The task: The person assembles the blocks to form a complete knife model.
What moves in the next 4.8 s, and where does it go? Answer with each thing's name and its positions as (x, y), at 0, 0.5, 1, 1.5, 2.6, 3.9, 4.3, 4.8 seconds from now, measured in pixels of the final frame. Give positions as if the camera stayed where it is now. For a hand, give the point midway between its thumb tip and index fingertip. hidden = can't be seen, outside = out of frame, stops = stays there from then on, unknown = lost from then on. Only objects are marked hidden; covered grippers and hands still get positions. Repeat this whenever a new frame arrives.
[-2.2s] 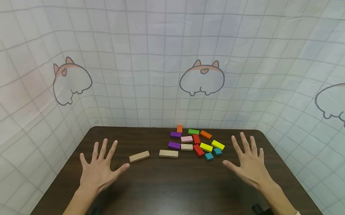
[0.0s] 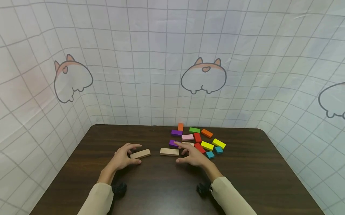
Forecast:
long natural wood block: (140, 154) (140, 154) (141, 155) (142, 156) (153, 161) (158, 160) stops
long natural wood block: (169, 152) (169, 152) (170, 153) (172, 155) (179, 161) stops
left hand: (142, 152) (142, 153) (142, 154) (143, 155) (154, 159) (158, 159) stops
right hand: (175, 149) (172, 149) (172, 150) (174, 152) (181, 159) stops

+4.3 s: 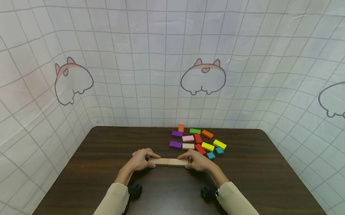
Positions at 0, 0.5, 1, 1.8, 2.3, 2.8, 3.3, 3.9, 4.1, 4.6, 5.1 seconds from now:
yellow block: (219, 145) (219, 145) (219, 145) (219, 145) (219, 144) (223, 144) (227, 144) (221, 153) (216, 156) (206, 162) (201, 165)
right hand: (181, 161) (181, 160) (196, 149) (220, 142) (219, 143) (221, 143) (226, 143) (220, 152) (216, 155) (205, 160) (200, 163)

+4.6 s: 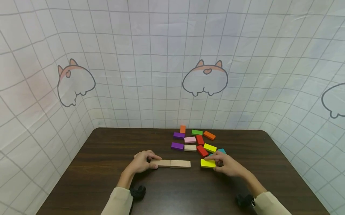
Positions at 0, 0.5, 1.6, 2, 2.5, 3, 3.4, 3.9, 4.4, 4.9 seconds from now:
yellow block: (208, 164) (203, 167) (197, 165) stops
right hand: (207, 162) (203, 164) (197, 162) (197, 162) (197, 161) (197, 160) (207, 147) (209, 145) stops

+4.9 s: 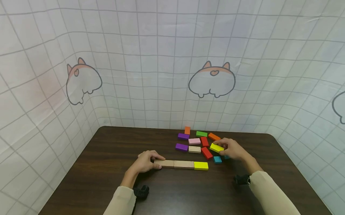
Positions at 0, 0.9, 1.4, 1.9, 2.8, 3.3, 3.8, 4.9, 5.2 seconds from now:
yellow block: (217, 148) (219, 166) (217, 171) (216, 169) stops
right hand: (214, 146) (215, 163) (215, 168) (214, 166) (213, 164) (212, 163) (212, 163) (205, 149) (203, 151)

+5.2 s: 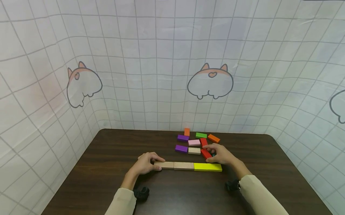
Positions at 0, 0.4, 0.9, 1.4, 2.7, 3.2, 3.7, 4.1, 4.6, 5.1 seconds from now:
red block: (206, 154) (205, 154) (209, 149) (221, 151) (231, 167) stops
right hand: (202, 152) (203, 152) (208, 147) (219, 150) (228, 165) (226, 165) (225, 165) (226, 164) (218, 151) (199, 147)

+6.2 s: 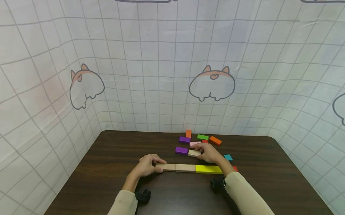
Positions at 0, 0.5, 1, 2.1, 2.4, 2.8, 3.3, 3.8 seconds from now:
short cream block: (195, 153) (200, 154) (206, 160) (198, 178) (196, 178) (196, 178) (196, 178) (192, 177)
right hand: (193, 151) (200, 152) (204, 158) (197, 174) (195, 175) (195, 176) (198, 176) (195, 174)

